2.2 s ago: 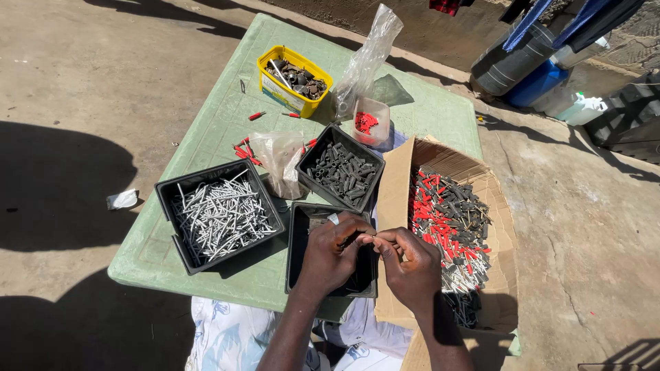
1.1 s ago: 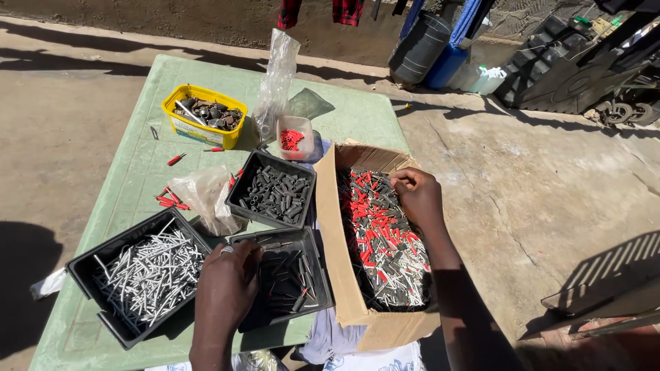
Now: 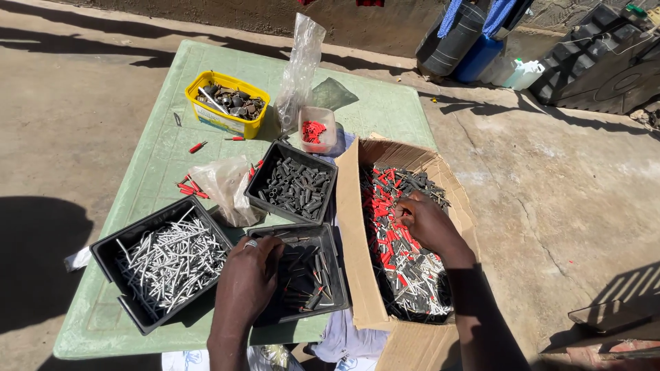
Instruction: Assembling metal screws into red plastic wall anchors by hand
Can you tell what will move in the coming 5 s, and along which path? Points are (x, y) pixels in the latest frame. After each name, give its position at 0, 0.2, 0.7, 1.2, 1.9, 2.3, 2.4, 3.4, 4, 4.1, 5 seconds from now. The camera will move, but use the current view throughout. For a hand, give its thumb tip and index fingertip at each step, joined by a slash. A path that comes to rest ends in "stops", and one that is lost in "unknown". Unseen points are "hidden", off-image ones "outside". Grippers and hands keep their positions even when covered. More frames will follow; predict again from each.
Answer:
red plastic anchor with metal pin: hidden (399, 202) (383, 202) (382, 199) (391, 204) (391, 208) (394, 207) (319, 238) (320, 245) (318, 246) (310, 250)
left hand: (273, 267)/(280, 249) (271, 259)/(275, 251) (242, 203)/(241, 203) (275, 177)/(273, 177) (278, 201)/(275, 192) (283, 193)/(281, 195) (284, 192)/(283, 192) (306, 241)/(299, 236) (306, 250)/(301, 251) stops
right hand: (403, 220)/(398, 218) (410, 200)/(405, 200) (391, 208)/(388, 200) (386, 207)/(388, 200) (393, 209)/(394, 203) (392, 213)/(395, 209) (393, 211)/(396, 207) (325, 238)/(319, 233) (319, 253)/(317, 245) (322, 248)/(317, 247) (320, 254)/(312, 249)

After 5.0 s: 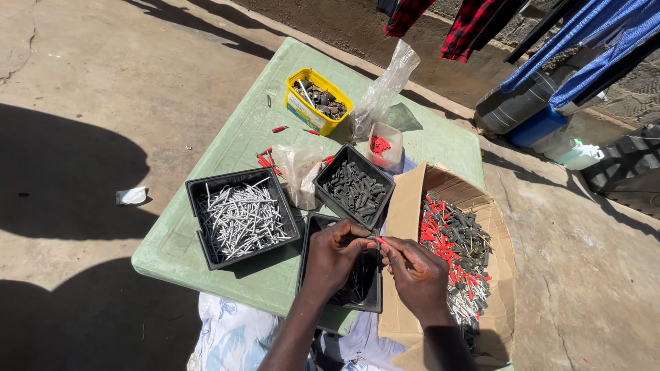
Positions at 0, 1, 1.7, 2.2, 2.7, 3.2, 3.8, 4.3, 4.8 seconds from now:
red plastic anchor with metal pin: hidden hidden hidden hidden hidden hidden hidden (429, 231) (423, 249)
left hand: (372, 240)/(368, 239) (374, 238)/(376, 235) (358, 236)/(356, 241) (345, 234)/(341, 224) (309, 208)/(308, 214) (333, 217)/(329, 223) (331, 218)/(325, 229) (323, 216)/(322, 220) (416, 260)/(414, 227)
right hand: (388, 246)/(382, 239) (387, 246)/(380, 237) (379, 249)/(373, 246) (386, 238)/(388, 227) (489, 211)/(485, 211) (458, 232)/(449, 230) (454, 237)/(453, 237) (439, 236)/(434, 228) (443, 248)/(432, 249)

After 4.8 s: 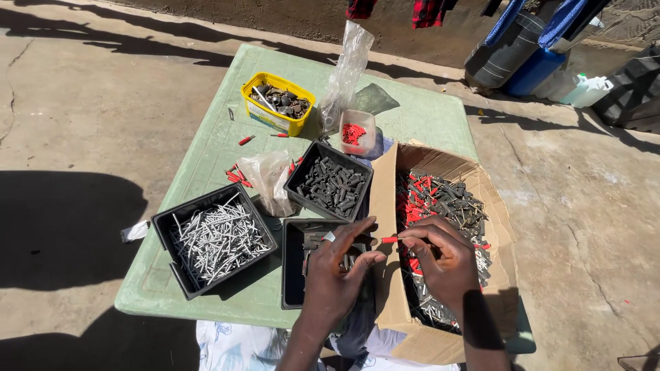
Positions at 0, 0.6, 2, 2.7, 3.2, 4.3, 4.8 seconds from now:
red plastic anchor with metal pin: (391, 240) (383, 260) (388, 241) (366, 252) (356, 254) (357, 258) (356, 261)
left hand: (382, 254)/(374, 221) (374, 257)/(375, 262) (328, 200)/(329, 186) (347, 257)/(342, 250) (342, 258)/(338, 254) (345, 261)/(341, 258) (351, 264)/(349, 258)
right hand: (410, 236)/(401, 237) (399, 257)/(394, 267) (400, 246)/(397, 246) (372, 255)/(370, 248) (367, 256)/(362, 251) (372, 257)/(363, 256) (365, 262)/(358, 259)

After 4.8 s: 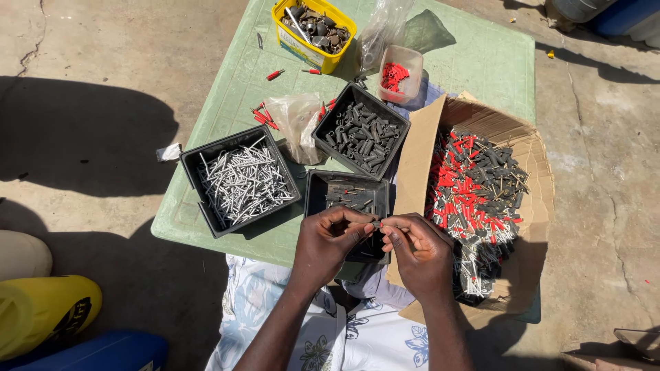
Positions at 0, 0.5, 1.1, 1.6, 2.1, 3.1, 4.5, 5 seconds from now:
red plastic anchor with metal pin: hidden hidden hidden hidden hidden (396, 205) (383, 221) (383, 217)
black plastic sleeve: hidden hidden hidden hidden hidden (369, 199) (374, 220) (364, 207)
left hand: (374, 225)/(373, 219) (377, 228)/(377, 229) (345, 228)/(343, 219) (356, 221)/(349, 204) (357, 152)/(357, 147) (360, 190)/(357, 194) (377, 217)/(377, 218) (373, 207)/(377, 208)
right hand: (389, 226)/(382, 222) (389, 229)/(381, 231) (500, 180)/(491, 173) (459, 163)/(462, 168) (485, 172)/(486, 154) (411, 213)/(399, 204) (392, 223)/(384, 224) (396, 225)/(393, 225)

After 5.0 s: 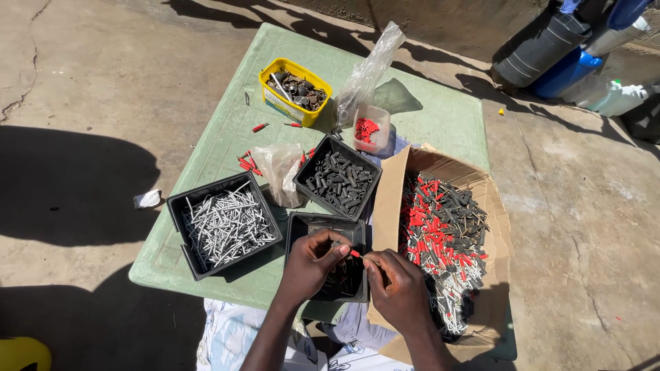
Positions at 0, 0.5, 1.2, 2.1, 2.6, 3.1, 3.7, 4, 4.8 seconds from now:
red plastic anchor with metal pin: (357, 255) (354, 248) (359, 243) (369, 241) (370, 250) (365, 255) (374, 251) stops
black plastic sleeve: hidden hidden hidden (359, 233) (360, 248) (357, 253) (341, 246) (350, 244) (356, 250)
left hand: (347, 246)/(351, 247) (350, 186)/(353, 186) (348, 183)/(355, 184) (350, 230)/(351, 231) (368, 247)/(369, 244) (365, 248)/(366, 254) (344, 245)/(354, 242) (348, 242)/(356, 229) (347, 242)/(356, 248)
right hand: (369, 262)/(366, 262) (368, 255)/(365, 252) (373, 252)/(369, 250) (381, 252)/(377, 246) (378, 252)/(373, 249) (371, 256)/(366, 257) (382, 255)/(380, 256) (380, 258)/(378, 257) (381, 260)/(376, 260)

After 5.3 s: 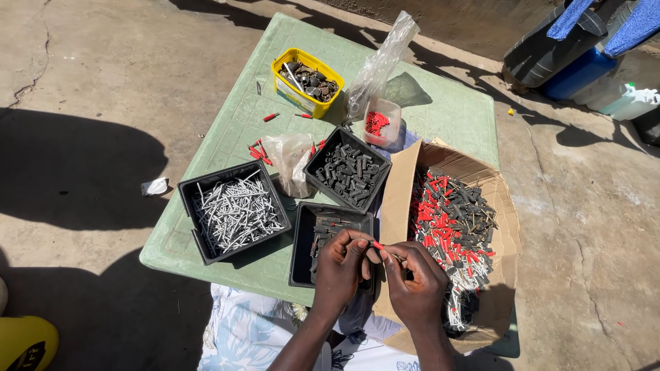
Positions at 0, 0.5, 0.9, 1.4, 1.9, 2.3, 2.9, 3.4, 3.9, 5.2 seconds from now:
red plastic anchor with metal pin: hidden hidden hidden hidden hidden (439, 219) (400, 254) (406, 260) (394, 252) (367, 258)
black plastic sleeve: hidden hidden hidden hidden hidden hidden hidden hidden (369, 244) (358, 256)
left hand: (364, 236)/(372, 243) (366, 238)/(378, 250) (371, 247)/(375, 249) (330, 256)/(338, 239) (332, 242)/(335, 225) (334, 231)/(334, 224) (353, 173)/(358, 175) (359, 175)/(360, 172) (371, 246)/(376, 241) (358, 252)/(362, 255)
right hand: (387, 251)/(385, 253) (382, 251)/(376, 251) (379, 255)/(380, 242) (415, 243)/(409, 241) (449, 213)/(445, 217) (444, 217)/(437, 221) (401, 258)/(400, 257) (412, 262)/(406, 259) (403, 251)/(405, 252) (375, 263)/(369, 260)

